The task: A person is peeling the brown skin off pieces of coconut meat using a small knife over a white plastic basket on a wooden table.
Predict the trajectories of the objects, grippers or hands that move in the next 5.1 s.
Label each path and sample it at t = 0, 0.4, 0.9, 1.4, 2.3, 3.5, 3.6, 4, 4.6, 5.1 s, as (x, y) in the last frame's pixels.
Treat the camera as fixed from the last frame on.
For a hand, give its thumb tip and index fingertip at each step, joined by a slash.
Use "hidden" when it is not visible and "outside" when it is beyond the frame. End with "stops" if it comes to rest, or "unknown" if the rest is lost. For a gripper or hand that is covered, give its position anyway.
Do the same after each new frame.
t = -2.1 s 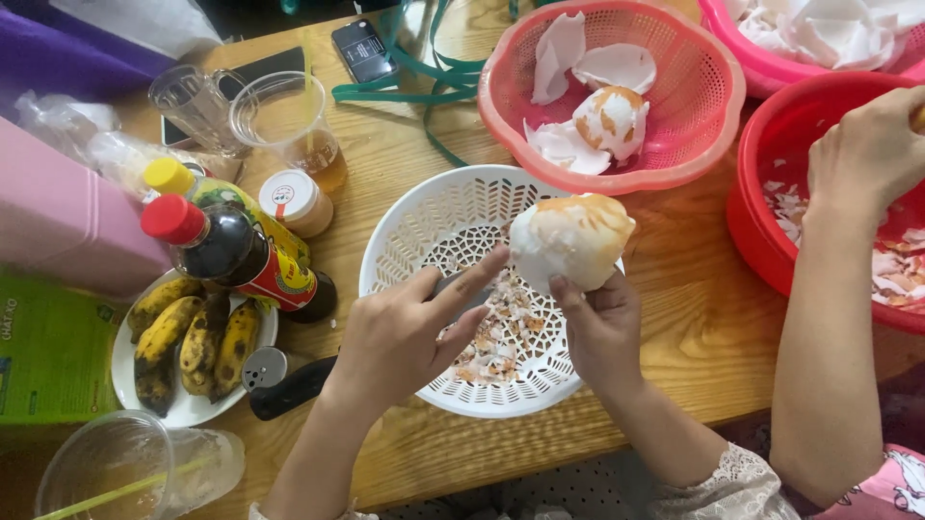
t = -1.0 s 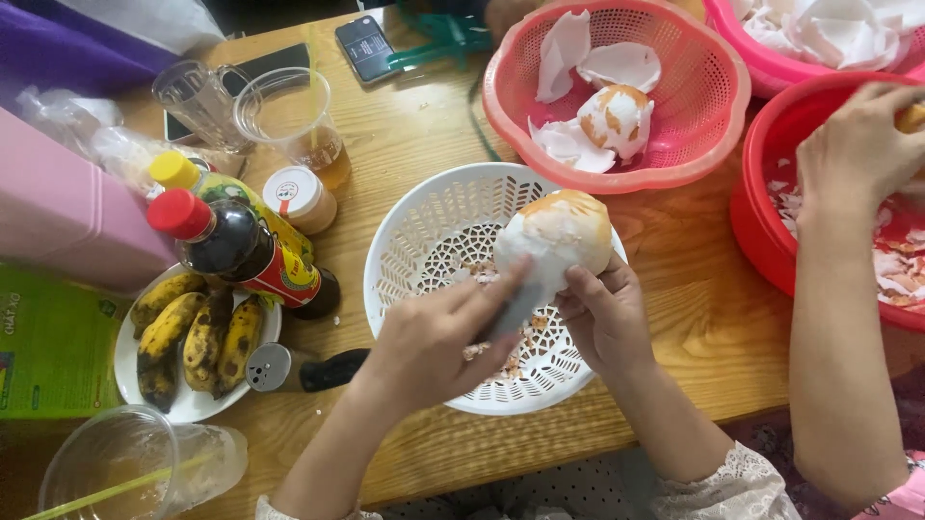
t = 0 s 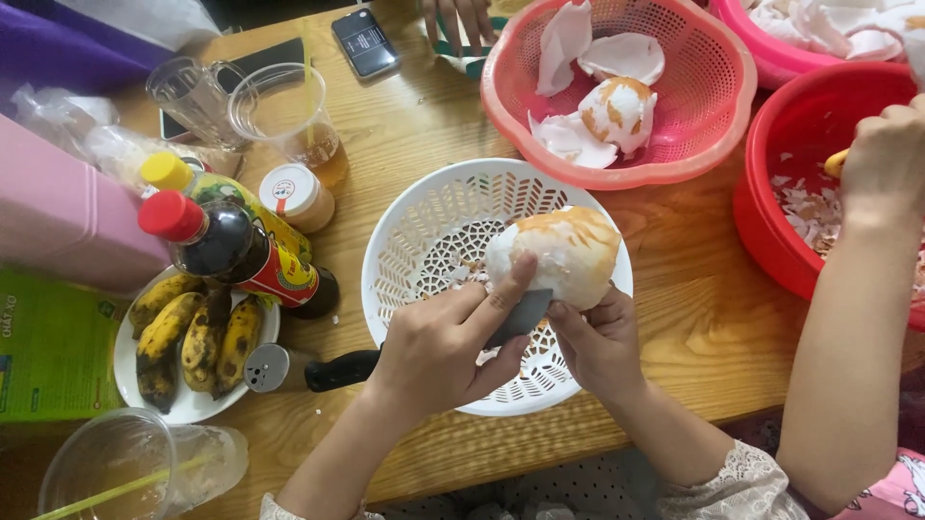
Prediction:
partly peeled coconut piece: (558, 257) (553, 259) (554, 259) (541, 265) (542, 271) (536, 271) (534, 271) (558, 261) stops
black-handled knife: (431, 344) (420, 332) (422, 343) (399, 340) (402, 334) (418, 337) (419, 335) (425, 346) (427, 339) (419, 345)
left hand: (522, 335)/(538, 264) (494, 315)/(515, 254) (512, 340)/(524, 265) (487, 340)/(510, 270) (477, 326)/(500, 260) (509, 317)/(527, 272) (497, 317)/(517, 268) (517, 339)/(510, 257) (510, 314)/(526, 267) (498, 344)/(489, 245)
right hand: (551, 303)/(551, 277) (545, 303)/(545, 279) (549, 308)/(551, 281) (547, 306)/(544, 287) (541, 315)/(542, 297) (558, 284)/(521, 259) (554, 291)/(522, 257) (561, 305)/(556, 276) (553, 309)/(550, 273) (558, 313)/(555, 284)

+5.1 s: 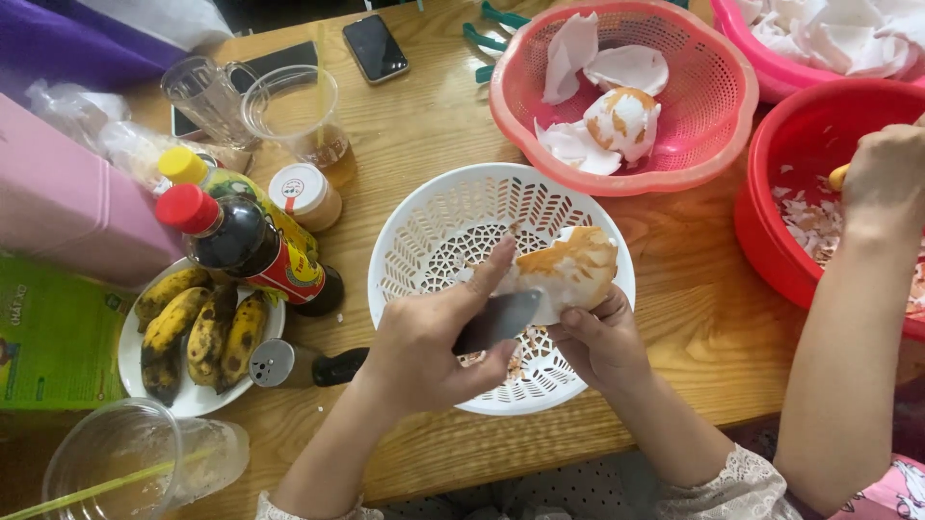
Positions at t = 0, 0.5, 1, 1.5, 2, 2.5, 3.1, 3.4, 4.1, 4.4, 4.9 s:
black-handled knife: (431, 341) (442, 339) (437, 328) (408, 346) (412, 340) (405, 347) (406, 344) (411, 337) (429, 350) (435, 345) (442, 336)
left hand: (507, 343)/(502, 245) (524, 338)/(519, 253) (513, 316)/(524, 254) (500, 346)/(517, 272) (505, 343)/(527, 282) (493, 362)/(524, 292) (505, 340)/(533, 294) (486, 345)/(507, 265) (520, 343)/(518, 267) (522, 330)/(519, 264) (502, 315)/(511, 255)
right hand: (564, 315)/(562, 287) (575, 313)/(565, 279) (559, 291)/(564, 272) (575, 302)/(558, 263) (579, 304)/(553, 263) (580, 309)/(551, 266) (581, 314)/(557, 272) (582, 323)/(569, 288) (570, 322)/(569, 292) (564, 320)/(563, 298) (557, 312)/(553, 278)

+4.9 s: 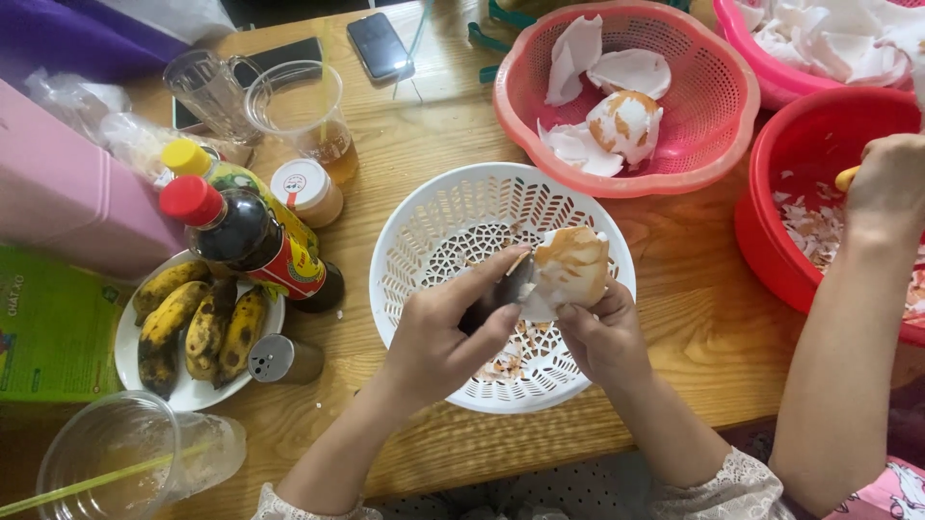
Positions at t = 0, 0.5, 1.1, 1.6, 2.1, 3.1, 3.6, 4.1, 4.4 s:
partly peeled coconut piece: (567, 272) (567, 271) (568, 265) (565, 281) (578, 263) (590, 265) (559, 260) (544, 266) (539, 265)
black-handled knife: (448, 329) (442, 337) (425, 324) (379, 350) (376, 348) (384, 341) (390, 349) (433, 348) (413, 345)
left hand: (509, 310)/(518, 251) (510, 340)/(519, 254) (494, 306)/(496, 232) (494, 331)/(513, 245) (483, 321)/(488, 223) (501, 314)/(489, 240) (502, 317)/(509, 264) (522, 353)/(537, 266) (508, 338)/(508, 245)
right hand: (561, 308)/(557, 276) (574, 310)/(572, 267) (568, 300)/(571, 261) (557, 320)/(566, 296) (583, 293)/(587, 264) (592, 299)/(597, 284) (569, 258)/(566, 254) (554, 286)/(546, 258) (558, 279)/(541, 258)

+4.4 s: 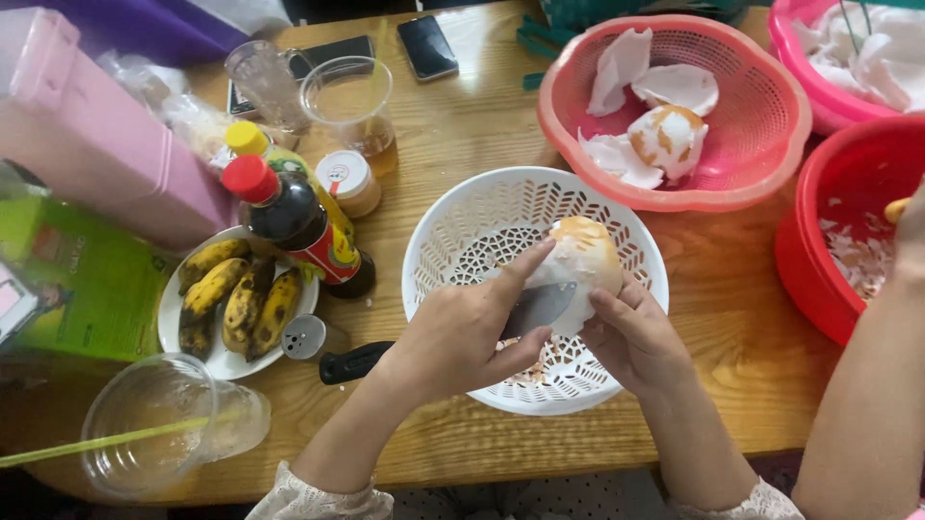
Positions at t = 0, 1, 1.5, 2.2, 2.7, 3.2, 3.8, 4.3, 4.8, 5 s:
partly peeled coconut piece: (575, 270) (586, 271) (592, 270) (589, 270) (588, 272) (587, 272) (591, 274) (596, 274) (595, 286) (593, 286)
black-handled knife: (448, 335) (453, 330) (467, 329) (459, 329) (464, 325) (472, 331) (469, 334) (466, 325) (457, 337) (461, 334)
left hand: (541, 337)/(549, 246) (555, 346)/(585, 263) (565, 335)/(601, 274) (554, 337)/(588, 265) (559, 319)/(593, 269) (552, 340)/(577, 259) (563, 326)/(597, 273) (539, 328)/(558, 242) (556, 343)/(584, 267) (557, 331)/(587, 269)
right hand: (593, 285)/(577, 263) (576, 326)/(585, 298) (580, 322)/(586, 298) (580, 318)/(583, 295) (578, 315)/(580, 294) (577, 320)/(582, 296) (582, 320)/(580, 295) (587, 324)/(596, 264) (594, 329)/(594, 286) (593, 326)/(592, 284)

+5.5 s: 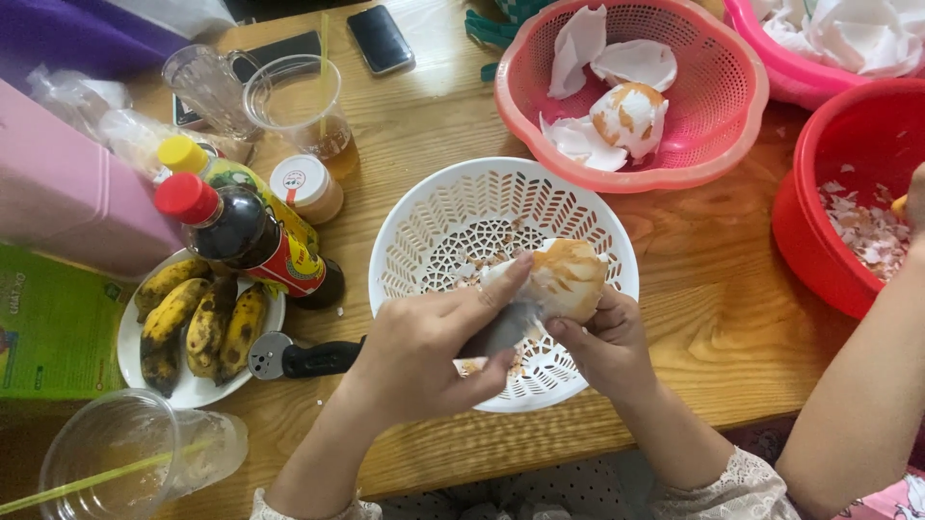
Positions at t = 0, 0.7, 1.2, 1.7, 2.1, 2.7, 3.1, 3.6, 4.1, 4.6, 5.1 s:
partly peeled coconut piece: (555, 282) (555, 284) (562, 284) (560, 281) (561, 284) (550, 294) (553, 293) (560, 295) (547, 295) (544, 308) (535, 310)
black-handled knife: (412, 347) (420, 339) (432, 347) (432, 338) (418, 349) (407, 336) (403, 349) (417, 342) (415, 342) (392, 347) (392, 345)
left hand: (508, 351)/(524, 262) (502, 324)/(524, 260) (522, 350)/(534, 263) (507, 317)/(528, 253) (510, 355)/(515, 251) (477, 331)/(500, 255) (507, 356)/(520, 266) (511, 343)/(530, 270) (489, 322)/(518, 259) (497, 361)/(515, 257) (494, 336)/(520, 266)
right hand: (552, 325)/(549, 287) (546, 326)/(543, 292) (555, 327)/(551, 302) (546, 321)/(545, 299) (554, 325)/(553, 303) (556, 333)/(552, 295) (553, 335)/(550, 299) (551, 332)/(551, 307) (546, 331)/(542, 296) (550, 343)/(541, 293) (540, 342)/(539, 306)

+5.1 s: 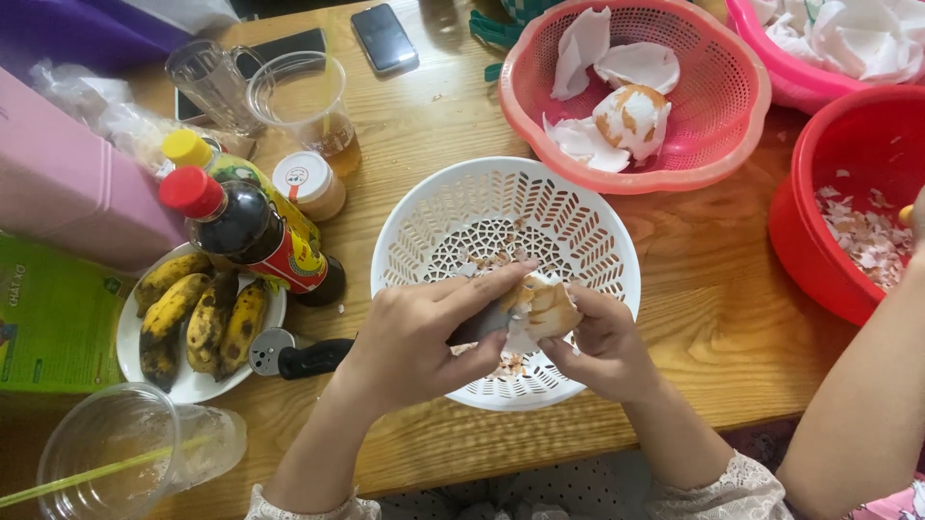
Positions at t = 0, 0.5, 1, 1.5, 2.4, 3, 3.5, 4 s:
left hand: (498, 334)/(526, 264) (480, 352)/(517, 262) (499, 367)/(535, 280) (502, 336)/(537, 282) (509, 339)/(535, 275) (506, 364)/(521, 260) (492, 340)/(520, 273) (498, 368)/(527, 274)
right hand: (543, 341)/(543, 305) (540, 350)/(525, 309) (550, 337)/(540, 280) (547, 342)/(540, 288) (549, 338)/(545, 292) (550, 354)/(561, 298) (527, 354)/(517, 329) (539, 352)/(537, 299)

